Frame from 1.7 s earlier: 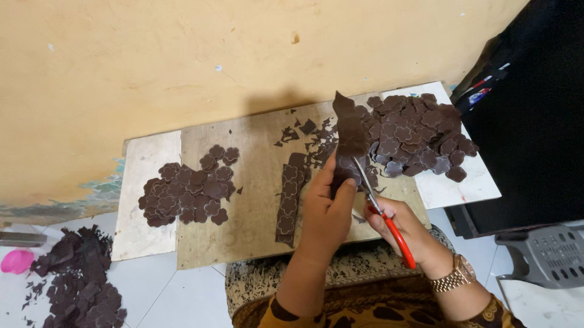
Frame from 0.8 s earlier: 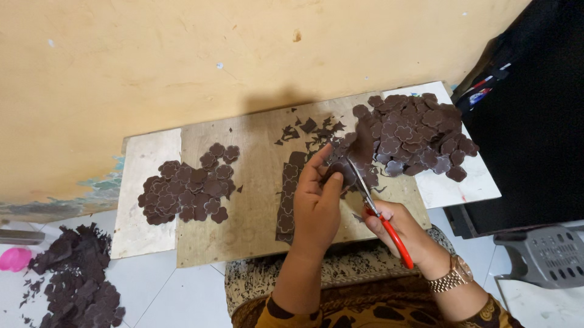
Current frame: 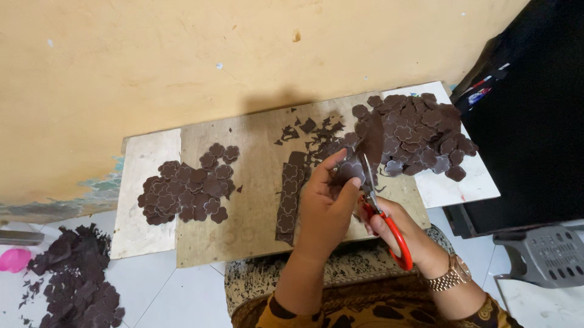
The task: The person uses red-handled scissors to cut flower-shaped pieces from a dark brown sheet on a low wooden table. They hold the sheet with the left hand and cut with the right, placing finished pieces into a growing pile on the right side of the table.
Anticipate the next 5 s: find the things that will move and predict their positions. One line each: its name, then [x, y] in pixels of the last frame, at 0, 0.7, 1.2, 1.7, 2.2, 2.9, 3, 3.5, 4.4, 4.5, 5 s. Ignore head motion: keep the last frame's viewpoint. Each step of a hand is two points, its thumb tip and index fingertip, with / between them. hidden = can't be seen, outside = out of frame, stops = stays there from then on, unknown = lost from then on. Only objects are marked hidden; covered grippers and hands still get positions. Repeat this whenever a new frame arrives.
plain dark brown strip: [368, 146] [371, 139] [368, 142] [367, 145] [366, 146] [363, 137] [365, 131] [363, 138] [369, 154] [368, 154] [394, 149]
left hand: [356, 182]/[347, 154] [354, 176]/[351, 167] [354, 177]/[349, 169] [352, 178]/[347, 172] [355, 181]/[350, 179] [355, 178]/[351, 179] [354, 179]/[352, 178] [351, 181]/[347, 179] [346, 180]/[344, 178] [347, 180]/[344, 175] [355, 176]/[356, 175]
right hand: [375, 218]/[368, 223] [374, 217]/[370, 223] [375, 216]/[376, 224] [375, 217]/[379, 227] [380, 219]/[374, 226] [372, 213]/[373, 225] [371, 213]/[372, 224] [371, 216]/[374, 227] [369, 220]/[377, 232] [367, 220]/[377, 231] [377, 215]/[370, 223]

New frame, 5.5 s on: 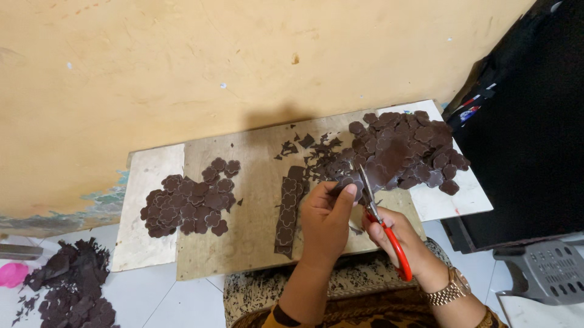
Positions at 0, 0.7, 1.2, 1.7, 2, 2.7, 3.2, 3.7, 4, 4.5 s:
plain dark brown strip: [388, 164] [391, 175] [396, 189] [404, 193] [406, 197] [400, 210] [395, 212] [398, 211] [401, 210] [399, 206]
right hand: [372, 223]/[372, 235] [371, 230]/[376, 242] [370, 231]/[379, 244] [372, 229]/[372, 241] [372, 228]/[373, 239] [372, 231]/[376, 243] [376, 233]/[370, 239] [374, 232]/[376, 241] [379, 237]/[375, 238] [376, 232]/[369, 236]

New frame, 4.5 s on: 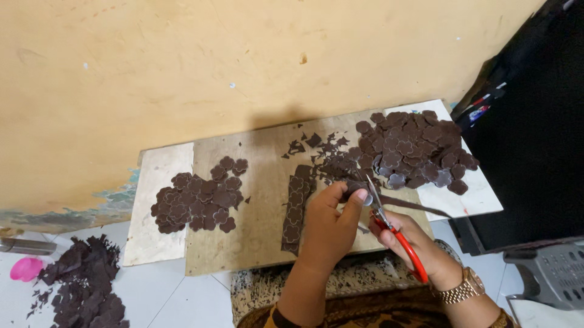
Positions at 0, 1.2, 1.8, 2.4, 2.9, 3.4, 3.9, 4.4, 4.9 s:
plain dark brown strip: [406, 204] [406, 180] hidden hidden hidden [358, 219] stops
brown flower-shaped cutout: hidden hidden [357, 192] [349, 192] [350, 191] [342, 189] [349, 191] stops
left hand: [362, 194]/[362, 194] [369, 193]/[368, 191] [363, 192]/[362, 191] [357, 192]/[359, 194] [357, 192]/[360, 193] [348, 191]/[353, 191] [356, 193]/[359, 195] stops
right hand: [382, 230]/[375, 235] [382, 226]/[372, 231] [377, 226]/[372, 233] [372, 227]/[378, 241] [372, 228]/[357, 219] [370, 232]/[372, 239] [374, 229]/[372, 238] [375, 225]/[378, 239] [377, 231]/[384, 244]

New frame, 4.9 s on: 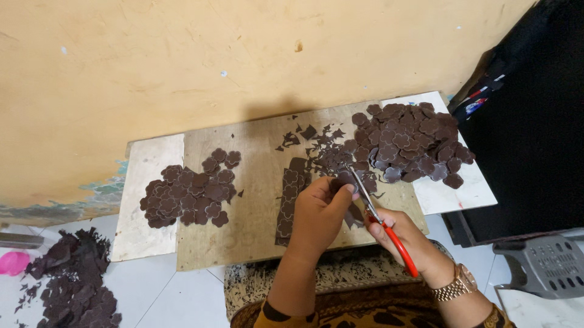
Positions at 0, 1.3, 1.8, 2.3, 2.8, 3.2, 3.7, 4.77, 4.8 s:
brown flower-shaped cutout: [342, 186] [350, 184] [356, 186] [357, 185] [355, 180] [351, 180] [348, 179] [348, 190] [347, 190]
right hand: [372, 225]/[378, 238] [375, 227]/[374, 234] [382, 226]/[375, 233] [380, 217]/[361, 224] [368, 212]/[354, 213] [368, 216]/[368, 230] [368, 214]/[370, 231] [368, 225]/[365, 233] [368, 225]/[366, 233]

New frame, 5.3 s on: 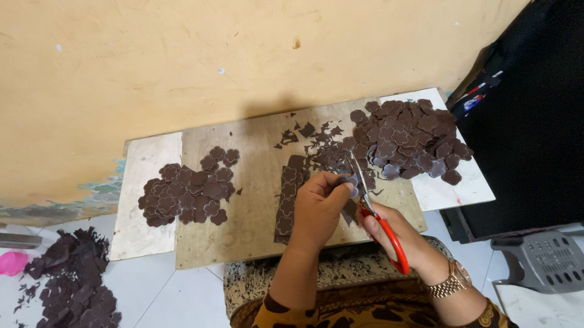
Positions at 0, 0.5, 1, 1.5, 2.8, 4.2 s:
brown flower-shaped cutout: [348, 186] [346, 185] [351, 178] [350, 179] [351, 175] [338, 176]

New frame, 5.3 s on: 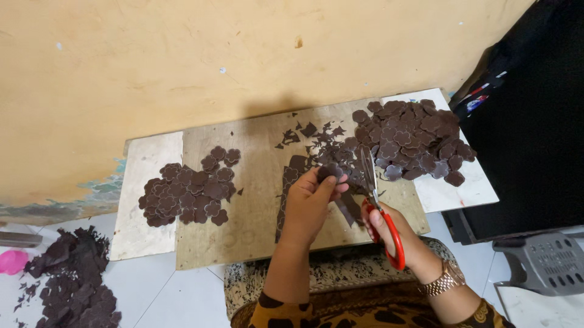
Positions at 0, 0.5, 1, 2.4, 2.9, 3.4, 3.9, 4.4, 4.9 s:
red-handled scissors: [379, 210] [373, 214] [377, 209] hidden hidden hidden [481, 278] [405, 186] [374, 201]
plain dark brown strip: [348, 207] [348, 207] [348, 207] [348, 207] [348, 207] [348, 207] [348, 207] [348, 207] [337, 187]
brown flower-shaped cutout: [329, 173] [228, 176] [243, 176] stops
left hand: [332, 176]/[337, 171] [231, 173]/[227, 171] [291, 171]/[270, 160] outside unknown
right hand: [377, 212]/[370, 227] [366, 216]/[367, 231] [355, 214]/[366, 223] [493, 150]/[497, 168] unknown

